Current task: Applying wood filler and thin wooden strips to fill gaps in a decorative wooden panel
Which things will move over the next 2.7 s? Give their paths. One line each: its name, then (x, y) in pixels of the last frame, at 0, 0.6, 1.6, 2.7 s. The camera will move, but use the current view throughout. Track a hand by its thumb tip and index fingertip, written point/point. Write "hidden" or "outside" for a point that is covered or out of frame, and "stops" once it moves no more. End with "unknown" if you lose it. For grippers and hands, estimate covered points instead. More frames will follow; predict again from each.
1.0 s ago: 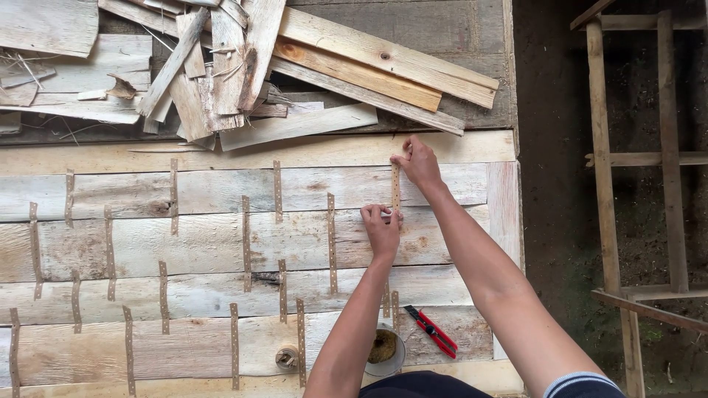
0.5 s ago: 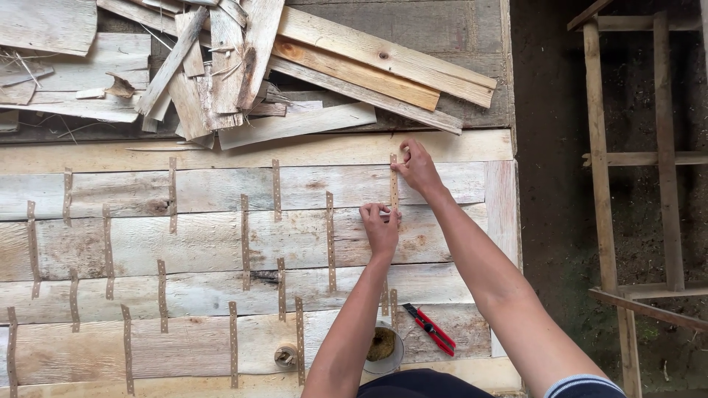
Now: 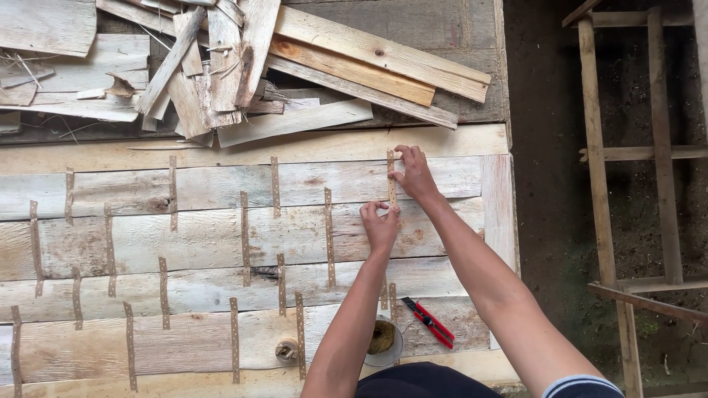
left hand: (394, 207)/(387, 209) (386, 227)/(386, 218) (394, 230)/(400, 208) (391, 232)/(398, 219)
right hand: (389, 174)/(395, 149) (389, 200)/(397, 168) (398, 192)/(387, 169) (425, 300)/(434, 292)

